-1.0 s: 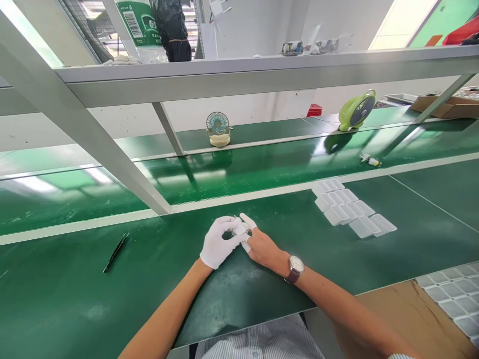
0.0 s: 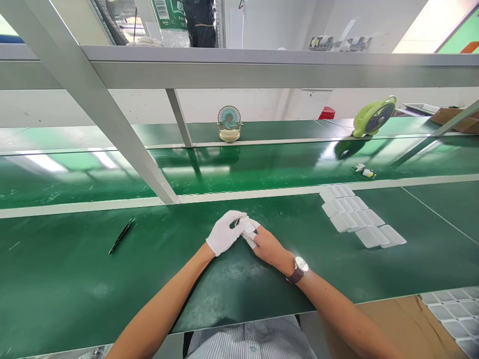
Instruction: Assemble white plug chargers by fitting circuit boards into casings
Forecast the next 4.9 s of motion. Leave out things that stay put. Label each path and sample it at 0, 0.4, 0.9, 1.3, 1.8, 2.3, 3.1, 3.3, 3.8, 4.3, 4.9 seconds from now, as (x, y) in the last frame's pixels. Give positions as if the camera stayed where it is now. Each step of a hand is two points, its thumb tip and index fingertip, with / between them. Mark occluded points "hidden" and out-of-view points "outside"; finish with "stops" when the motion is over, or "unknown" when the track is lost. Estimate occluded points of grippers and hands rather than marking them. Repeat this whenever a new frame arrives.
left hand: (245, 223)/(246, 217) (239, 221)/(236, 221) (238, 224)/(241, 224) (237, 222)/(242, 222) (233, 231)/(241, 215) (228, 232)/(237, 212) (236, 233)/(239, 212) (249, 239)/(239, 212) (248, 239)/(241, 213) (246, 237)/(238, 212) (242, 228)/(236, 210)
right hand: (250, 239)/(241, 232) (247, 237)/(244, 227) (247, 237)/(240, 224) (246, 238)/(239, 226) (247, 237)/(239, 225) (246, 236)/(238, 225) (254, 227)/(251, 217) (254, 221)/(248, 214) (251, 223)/(241, 221) (250, 224)/(241, 225) (241, 226)/(244, 214)

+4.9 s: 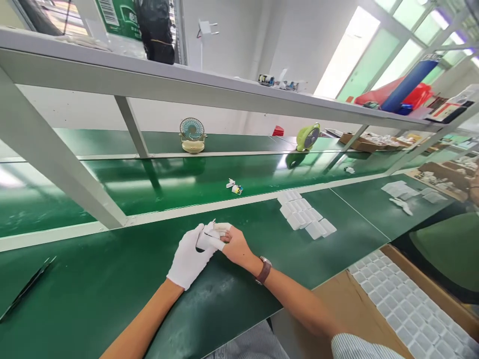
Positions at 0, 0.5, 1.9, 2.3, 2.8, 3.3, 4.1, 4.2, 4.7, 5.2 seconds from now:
white plug charger: (209, 237) (211, 235) (217, 224) (224, 226) (231, 225) (228, 226) (224, 232) (224, 230) (223, 220) (212, 229)
circuit board with white plug cap: (236, 188) (236, 188) (236, 188) (191, 194) (177, 194) (181, 239) (175, 244) stops
left hand: (210, 244)/(203, 225) (206, 241)/(206, 227) (187, 228)/(186, 217) (191, 207)/(185, 196) (180, 196)/(171, 193) (187, 247)/(179, 230) (211, 250)/(210, 237) (212, 249)/(211, 237) (213, 252)/(209, 233) (215, 250)/(210, 231)
right hand: (208, 242)/(212, 228) (212, 243)/(213, 229) (218, 239)/(208, 230) (216, 242)/(207, 234) (217, 242)/(214, 229) (217, 241)/(219, 218) (221, 257)/(225, 233) (221, 257)/(223, 235) (226, 241)/(228, 229) (221, 235)/(217, 241)

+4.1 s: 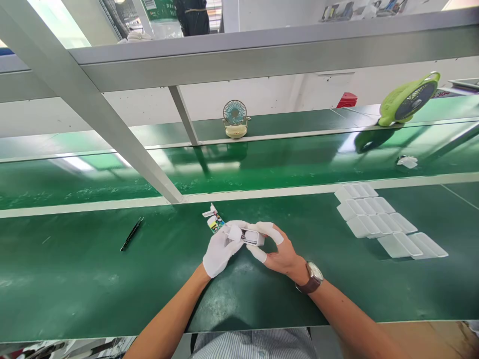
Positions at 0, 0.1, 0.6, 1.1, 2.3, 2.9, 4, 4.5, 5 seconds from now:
white plug charger: (249, 236) (250, 234) (252, 219) (239, 227) (229, 245) (231, 247) (196, 180) (149, 190) (149, 190)
circuit board with white plug cap: (215, 222) (215, 222) (215, 222) (215, 222) (215, 222) (215, 222) (215, 222) (215, 222) (226, 223)
left hand: (244, 239)/(245, 226) (244, 239)/(245, 226) (247, 241)/(244, 221) (249, 238)/(245, 220) (247, 239)/(242, 227) (242, 235)/(242, 229) (206, 179)/(203, 183) (189, 205)/(186, 203) (227, 232)/(222, 223)
right hand: (254, 247)/(259, 226) (254, 247)/(257, 228) (261, 233)/(263, 221) (256, 226)/(251, 230) (254, 240)/(253, 227) (251, 233)/(249, 230) (253, 239)/(246, 228) (259, 251)/(250, 243) unknown

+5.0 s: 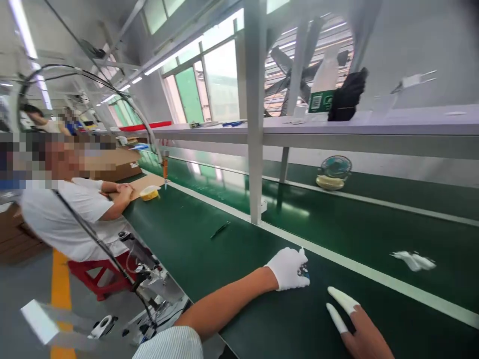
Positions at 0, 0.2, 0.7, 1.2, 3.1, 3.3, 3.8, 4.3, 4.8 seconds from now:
circuit board with white plug cap: (302, 268) (322, 285) (338, 290) (338, 290) (338, 290) (338, 290) (333, 297) (331, 298) (350, 298)
circuit board with white plug cap: (415, 261) (415, 261) (415, 261) (401, 241) (453, 355) stops
white charger casing: hidden hidden hidden hidden (438, 288) (339, 253) (305, 260) (306, 271) (310, 279)
left hand: (305, 278)/(300, 265) (330, 300)/(330, 286) (362, 271)/(355, 263) (387, 249)/(377, 238) (430, 289)/(401, 280) (340, 253)/(329, 246) (307, 270)/(304, 244) (309, 289)/(310, 261) (311, 295)/(317, 268)

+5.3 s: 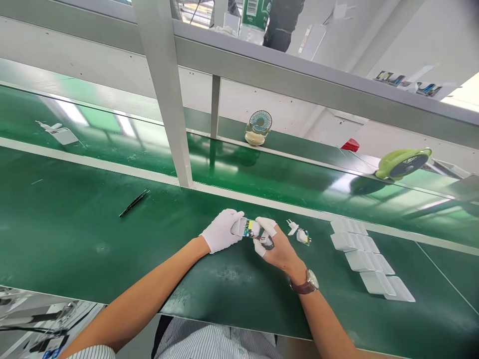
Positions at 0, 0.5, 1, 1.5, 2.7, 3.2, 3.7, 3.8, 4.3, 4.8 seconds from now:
white charger casing: (239, 226) (241, 228) (241, 230) (242, 231) (243, 226) (246, 231) (248, 234) (247, 232) (244, 229) (249, 228)
left hand: (240, 237)/(244, 214) (242, 237)/(247, 216) (241, 237)/(248, 218) (242, 237)/(250, 220) (245, 232)/(246, 216) (245, 235)/(249, 217) (246, 237)/(258, 233) (245, 237)/(255, 230) (240, 231)/(247, 210) (246, 227)/(248, 220)
right hand: (259, 240)/(257, 219) (260, 240)/(258, 219) (258, 240)/(256, 217) (255, 242)/(249, 222) (252, 241)/(245, 231) (249, 243)/(241, 232) (246, 243)/(238, 235) (246, 243)/(239, 234) (248, 241)/(243, 232) (248, 240)/(243, 232)

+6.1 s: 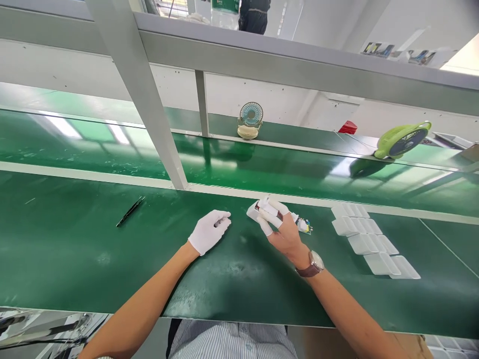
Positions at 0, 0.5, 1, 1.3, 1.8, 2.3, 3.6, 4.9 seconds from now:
circuit board with white plug cap: (259, 209) (253, 220) hidden hidden hidden hidden (240, 228) (240, 234)
white charger casing: (256, 211) (252, 222) (245, 233) (243, 232) (243, 234) (243, 233) (240, 228) (243, 232)
left hand: (228, 221)/(230, 217) (234, 227)/(235, 220) (249, 245)/(243, 217) (249, 245)/(242, 216) (248, 246)/(242, 217) (249, 246)/(246, 219) (242, 237)/(240, 223) (232, 237)/(234, 233)
right hand: (262, 223)/(257, 212) (255, 230)/(250, 219) (250, 227)/(241, 226) (247, 229)/(241, 227) (248, 228)/(241, 228) (250, 226)/(244, 224) (257, 226)/(254, 214) (246, 244)/(246, 231)

